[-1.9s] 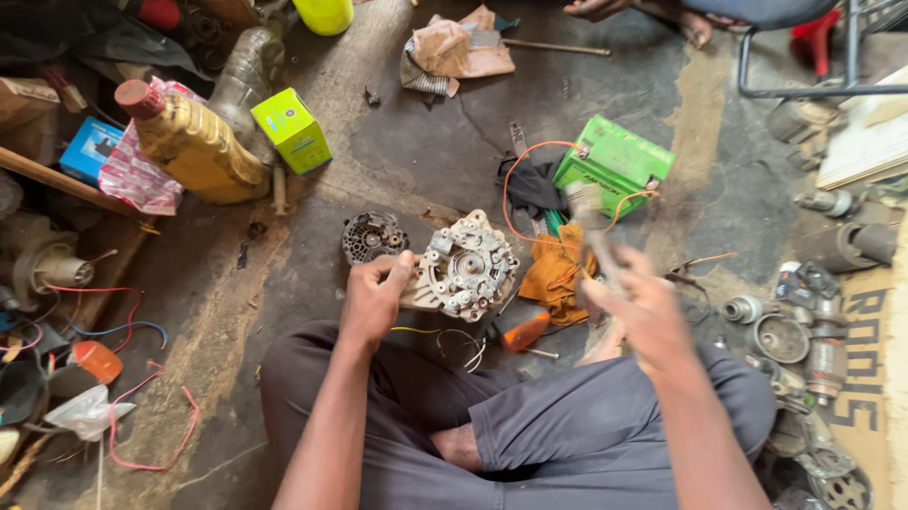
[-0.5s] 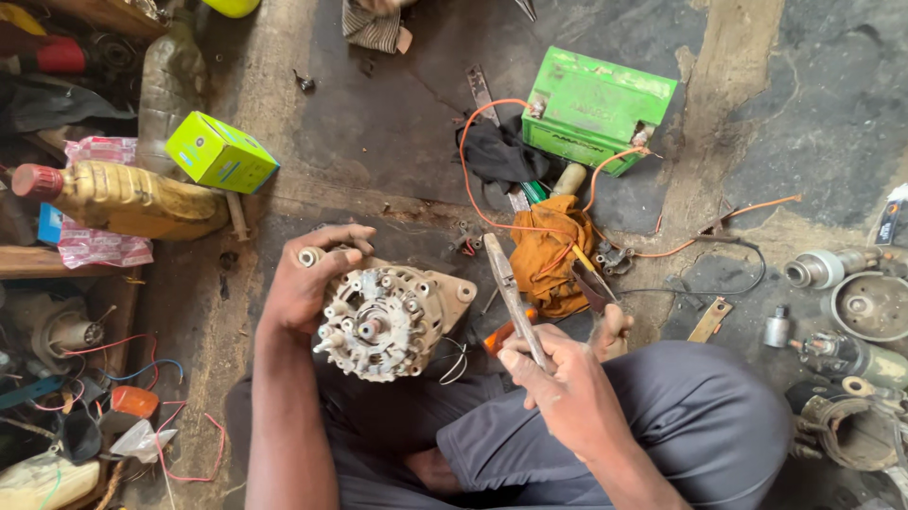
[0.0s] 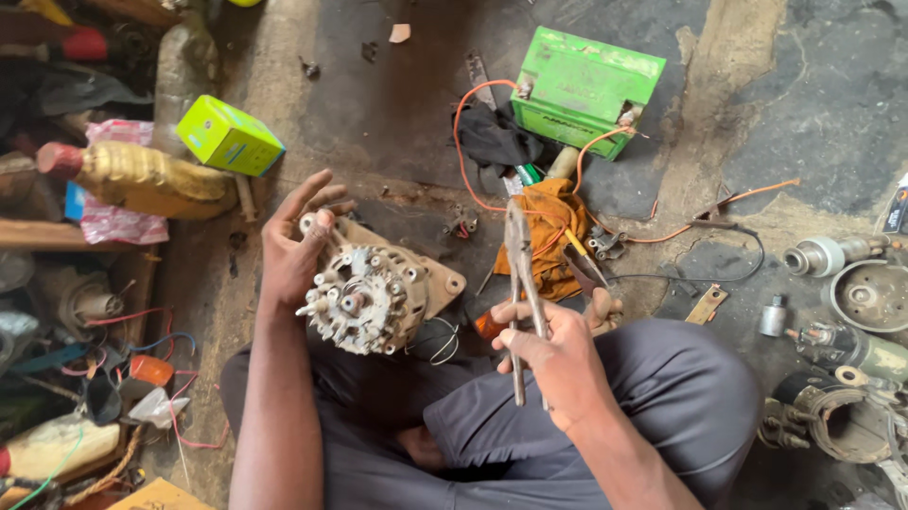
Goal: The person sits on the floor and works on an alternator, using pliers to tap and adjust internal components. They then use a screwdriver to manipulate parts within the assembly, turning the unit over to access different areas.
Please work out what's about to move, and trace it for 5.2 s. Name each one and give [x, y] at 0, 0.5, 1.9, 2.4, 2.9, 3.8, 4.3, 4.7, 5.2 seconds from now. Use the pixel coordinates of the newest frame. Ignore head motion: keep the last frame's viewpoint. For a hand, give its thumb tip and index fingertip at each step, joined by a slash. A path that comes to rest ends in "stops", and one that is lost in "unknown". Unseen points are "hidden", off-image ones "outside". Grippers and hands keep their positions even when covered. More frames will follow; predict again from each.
large metal pliers: [522, 280] [464, 322] [446, 332] [463, 331] [477, 323] [445, 328] [464, 316] [467, 268] [457, 281]
left hand: [333, 212]/[327, 170] [338, 240]/[351, 217] [311, 256]/[318, 259] [316, 257]/[319, 258] [321, 259]/[326, 260] [320, 258]/[324, 258] [321, 259]/[319, 254] [319, 275]/[326, 277] [314, 284]/[332, 271]
right hand: [508, 339]/[498, 323] [484, 379]/[462, 377] [445, 393]/[436, 397] [461, 403]/[454, 430] [480, 385]/[464, 422] [442, 412]/[441, 434] [470, 367]/[455, 396] [432, 325]/[447, 316] [431, 308]/[449, 302]

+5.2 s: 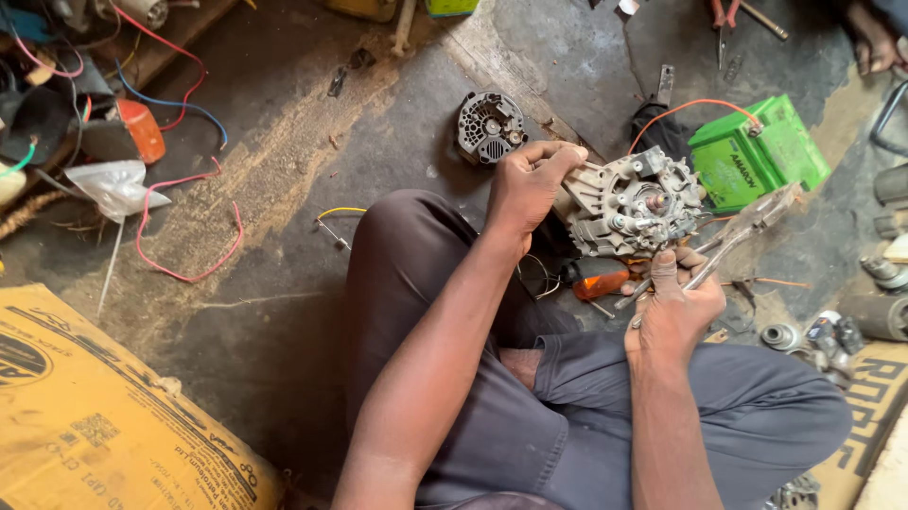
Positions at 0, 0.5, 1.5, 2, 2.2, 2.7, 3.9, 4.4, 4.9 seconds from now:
silver alternator: [631, 205] [642, 179] [642, 169] [646, 166] [647, 164] [630, 180] [640, 181] [642, 187] [630, 200]
large metal pliers: [726, 244] [763, 182] [727, 225] [715, 217] [714, 220] [718, 256] [714, 257] [685, 263] [664, 285]
left hand: [578, 154]/[581, 153] [575, 185]/[575, 181] [626, 205]/[586, 163] [630, 210]/[589, 161] [625, 210]/[588, 155] [619, 236]/[577, 196] [629, 240]/[585, 194] [630, 240]/[585, 195] [625, 246]/[585, 199]
right hand: [663, 248]/[668, 252] [695, 209]/[695, 203] [733, 251]/[682, 265] [717, 247]/[667, 267] [723, 253]/[670, 268] [724, 290]/[671, 296] [723, 305]/[668, 306] [687, 287]/[640, 307] [676, 292]/[625, 318]

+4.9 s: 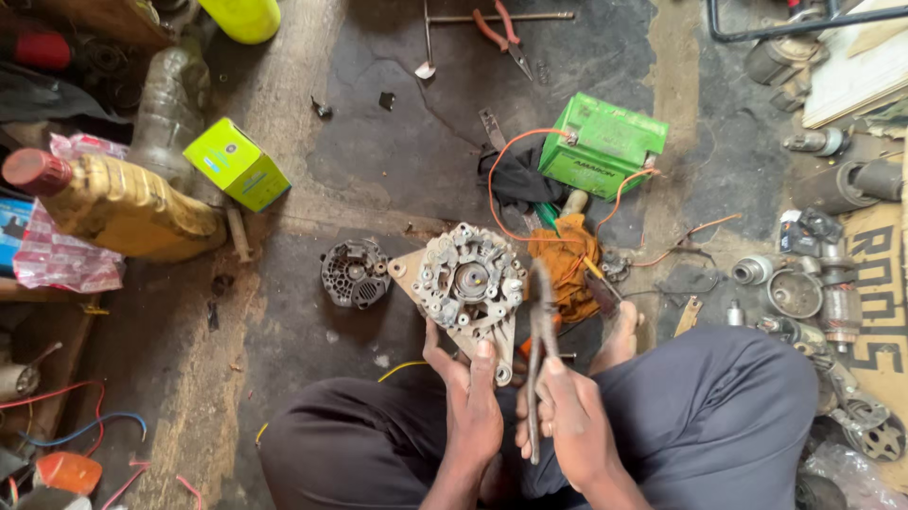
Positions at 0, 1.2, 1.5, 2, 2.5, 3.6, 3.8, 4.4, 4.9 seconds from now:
silver alternator: [467, 283] [452, 250] [454, 250] [468, 251] [464, 256] [471, 260] [469, 257] [461, 255] [462, 250]
large metal pliers: [542, 340] [606, 286] [587, 289] [553, 300] [555, 300] [549, 317] [549, 316] [546, 320] [567, 319]
left hand: [482, 335]/[434, 303] [420, 295]/[433, 283] [423, 296]/[433, 281] [454, 308]/[437, 283] [460, 331]/[421, 273] [477, 330]/[424, 275] [464, 333]/[417, 272] [450, 321]/[413, 269] [458, 310]/[413, 272]
right hand: [555, 342]/[528, 393] [614, 307]/[588, 336] [573, 330]/[564, 348] [547, 346]/[542, 354] [548, 342]/[542, 355] [543, 342]/[538, 356] [543, 344]/[537, 359] [539, 348]/[531, 364] [562, 338]/[552, 347]

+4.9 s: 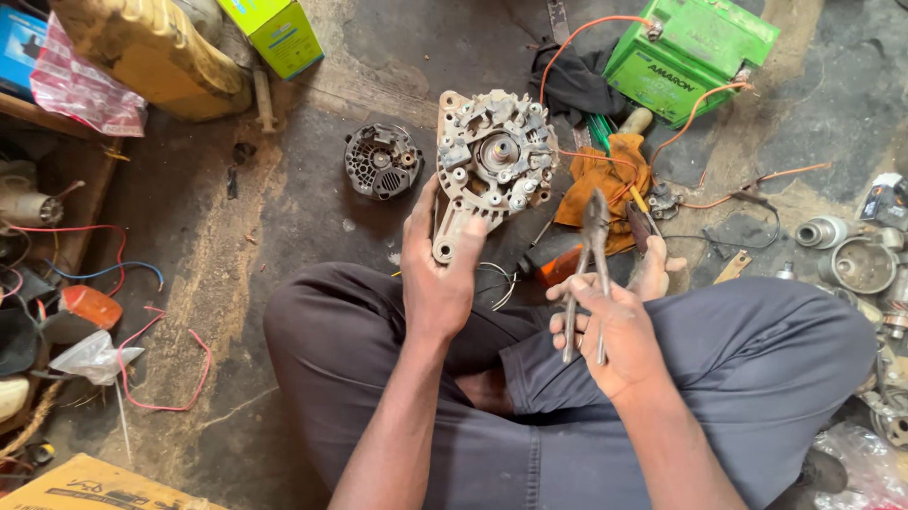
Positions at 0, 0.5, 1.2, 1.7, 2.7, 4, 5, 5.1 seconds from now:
silver alternator: [494, 159] [498, 157] [466, 145] [469, 145] [479, 127] [466, 117] [465, 148] [464, 148]
large metal pliers: [592, 262] [614, 271] [618, 268] [614, 270] [553, 230] [556, 233] [536, 216] [546, 227]
left hand: [478, 222]/[436, 176] [420, 195]/[438, 175] [423, 181]/[436, 183] [417, 154]/[432, 195] [435, 145]/[421, 138] [442, 155]/[424, 148] [401, 196]/[413, 166] [396, 200]/[415, 170]
right hand: [582, 280]/[569, 288] [604, 279]/[594, 282] [606, 274]/[597, 279] [604, 273]/[597, 277] [567, 294]/[579, 224] [571, 284]/[591, 229] [533, 294]/[527, 250] [514, 302]/[509, 275]

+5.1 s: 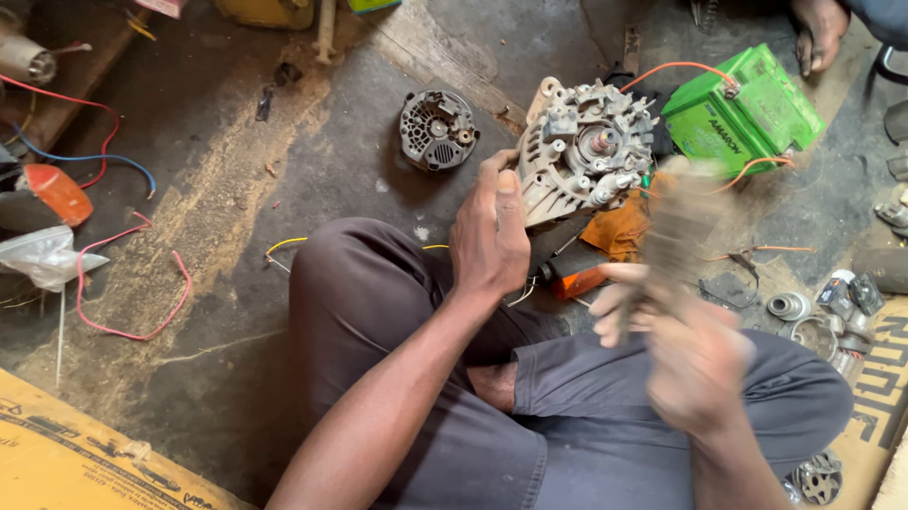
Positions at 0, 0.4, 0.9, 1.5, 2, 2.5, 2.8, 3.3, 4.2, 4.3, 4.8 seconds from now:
silver alternator: [585, 147] [585, 152] [590, 147] [590, 149] [591, 135] [597, 146] [600, 149] [592, 154] [595, 165] stops
large metal pliers: [674, 248] [817, 307] [724, 233] [626, 231] [680, 223] [659, 258] [641, 244] [634, 250] [635, 261] [670, 267] [785, 280]
left hand: [506, 177]/[511, 152] [506, 187]/[482, 149] [513, 169]/[500, 151] [509, 177]/[477, 140] [509, 166]/[479, 137] [542, 173]/[525, 172] [560, 196]/[526, 184] [576, 223]/[539, 195] [577, 237]/[563, 209] [574, 237]/[559, 212] [576, 241]/[560, 216]
right hand: [625, 311]/[606, 283] [731, 312]/[673, 277] [726, 317]/[675, 297] [646, 306]/[614, 303] [696, 294]/[640, 280] [662, 288]/[602, 276] [650, 274]/[587, 264] [641, 283]/[582, 271] [645, 287]/[589, 286] [672, 301]/[619, 284] [729, 285]/[651, 261]

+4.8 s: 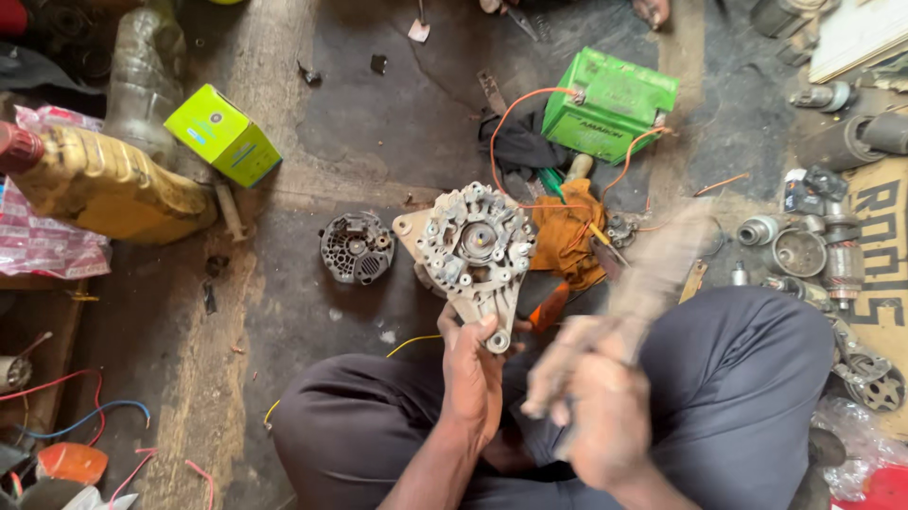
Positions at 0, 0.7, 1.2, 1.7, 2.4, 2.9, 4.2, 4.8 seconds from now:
silver alternator: [474, 248] [473, 249] [471, 247] [470, 243] [468, 252] [438, 247] [469, 241] [477, 259]
large metal pliers: [641, 297] [610, 284] [578, 236] [581, 250] [560, 296] [571, 294] [558, 272] hidden
left hand: [486, 322]/[475, 296] [482, 323]/[470, 297] [500, 315]/[452, 288] [477, 315]/[433, 268] [471, 318]/[431, 279] [420, 290]/[441, 274] [484, 316]/[421, 267] [525, 332]/[412, 276]
right hand: [592, 330]/[538, 325] [605, 326]/[549, 333] [566, 241]/[569, 260] [579, 253]/[560, 279] [570, 325]/[543, 334] [576, 301]/[553, 321] [500, 221]/[528, 148] [465, 293]/[506, 157]

